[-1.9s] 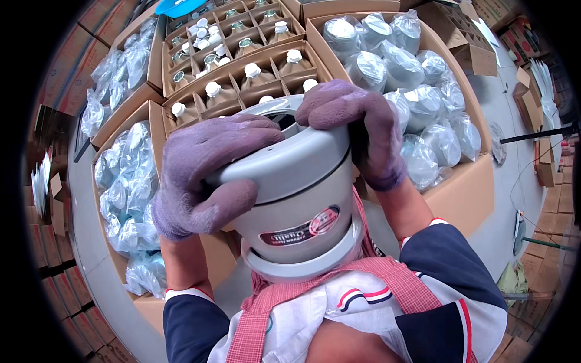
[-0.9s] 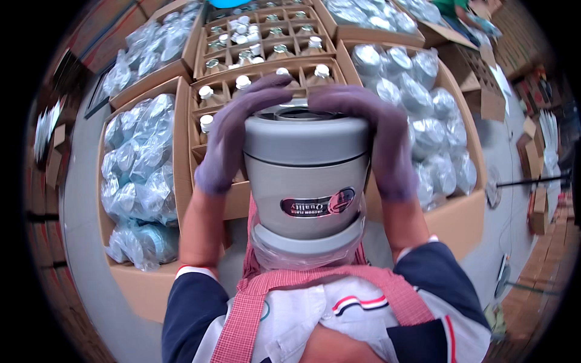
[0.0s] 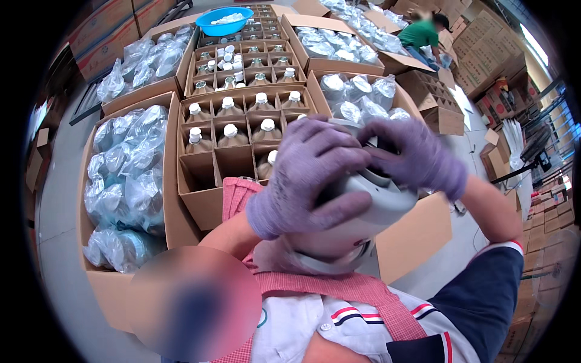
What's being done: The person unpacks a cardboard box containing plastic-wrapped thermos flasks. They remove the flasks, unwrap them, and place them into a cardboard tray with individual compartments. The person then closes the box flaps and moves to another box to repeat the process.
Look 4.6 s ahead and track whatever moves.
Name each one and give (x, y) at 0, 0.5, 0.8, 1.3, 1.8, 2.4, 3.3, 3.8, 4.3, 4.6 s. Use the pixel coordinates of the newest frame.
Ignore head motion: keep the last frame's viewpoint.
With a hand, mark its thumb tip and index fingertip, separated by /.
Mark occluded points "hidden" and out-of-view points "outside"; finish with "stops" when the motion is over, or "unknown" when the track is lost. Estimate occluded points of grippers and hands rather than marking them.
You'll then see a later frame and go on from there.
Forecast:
grey thermos flask body: (318, 238) (324, 287) (322, 255) (287, 206) (227, 180) (158, 242) stops
grey thermos base cap: (368, 181) (390, 266) (373, 211) hidden hidden hidden hidden hidden hidden hidden
light blue thermos flask body: (120, 250) (120, 250) (120, 250) (120, 250) (120, 250) (115, 252) (120, 226) (90, 186) (293, 194) (292, 204)
grey thermos base cap: hidden hidden hidden hidden hidden hidden hidden hidden (298, 131) (266, 157)
left hand: (359, 196)/(360, 158) (370, 280)/(374, 256) (308, 267)/(324, 194) (309, 160)/(315, 107) (115, 218)/(123, 208) (131, 264)/(132, 263) (115, 254)/(112, 249) (106, 227)/(95, 213) (265, 237)/(250, 212) (232, 150)/(245, 133)
right hand: (367, 157)/(359, 142) (387, 241)/(392, 221) (385, 206)/(393, 189) (364, 140)/(353, 125) (255, 200)/(235, 182) (147, 222)/(145, 224) (169, 226)/(152, 219) (240, 139)/(229, 145) (318, 115)/(308, 124) (271, 135)/(260, 141)

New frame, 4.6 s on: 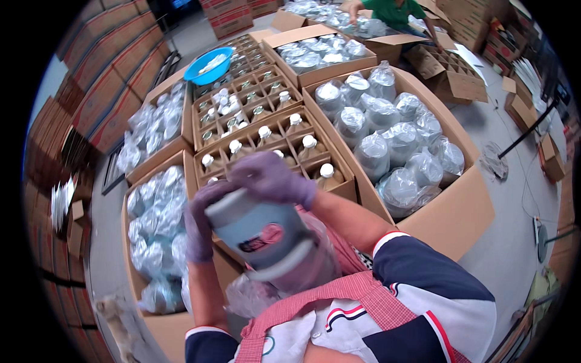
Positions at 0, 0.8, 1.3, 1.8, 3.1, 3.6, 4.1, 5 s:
light blue thermos flask body: (271, 240) (267, 194) (274, 202) (309, 215) (264, 245) (265, 224) (265, 224) (283, 234)
grey thermos base cap: (241, 200) (250, 154) (251, 150) (295, 140) (273, 163) (263, 108) (240, 111) (253, 178)
silvered glass flask liner: (215, 187) (215, 187) (215, 187) (228, 199) (241, 199) (253, 194) (253, 194) hidden
left hand: (197, 210)/(216, 184) (214, 150)/(229, 140) (219, 140)/(226, 120) (227, 195)/(216, 185) (247, 209)/(252, 180) (245, 141)/(249, 110) (236, 151)/(219, 102) (250, 199)/(250, 177)
right hand: (239, 177)/(236, 185) (278, 119)/(255, 130) (278, 118)/(262, 123) (305, 127)/(299, 125) (275, 160)/(266, 153) (259, 105)/(249, 97) (251, 88)/(231, 97) (282, 140)/(268, 165)

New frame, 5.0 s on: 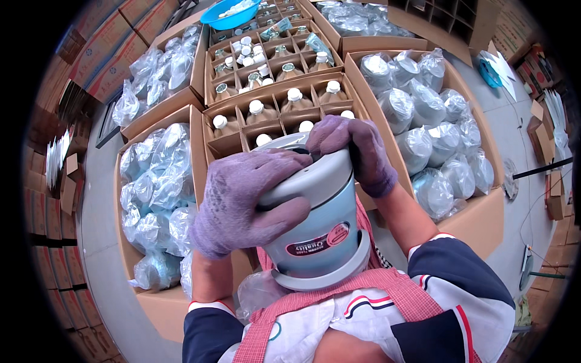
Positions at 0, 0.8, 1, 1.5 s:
light blue thermos flask body: (313, 236) (290, 228) (304, 222) (305, 213)
grey thermos base cap: (300, 172) (259, 170) (283, 162) (288, 158)
left hand: (295, 207)/(294, 169) (223, 172)/(238, 144) (228, 165)/(248, 130) (229, 176)/(246, 134)
right hand: (357, 125)/(320, 152) (341, 121)/(290, 115) (341, 96)/(292, 110) (347, 78)/(287, 112)

